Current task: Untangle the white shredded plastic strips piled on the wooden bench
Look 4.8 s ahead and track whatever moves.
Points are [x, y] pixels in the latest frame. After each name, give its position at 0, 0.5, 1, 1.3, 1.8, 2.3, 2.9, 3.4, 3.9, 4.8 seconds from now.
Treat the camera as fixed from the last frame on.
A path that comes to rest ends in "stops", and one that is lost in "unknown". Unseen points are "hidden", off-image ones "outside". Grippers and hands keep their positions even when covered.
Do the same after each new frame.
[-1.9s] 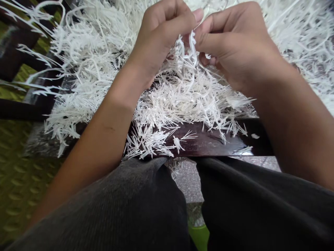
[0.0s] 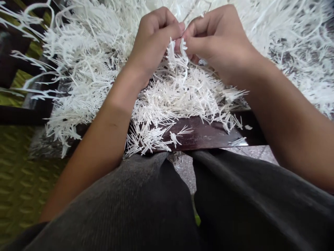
white branched plastic sprig: [178, 47] [179, 52] [180, 56] [181, 51] [182, 58] [177, 56] [181, 56] [175, 52] [176, 51] [176, 57]

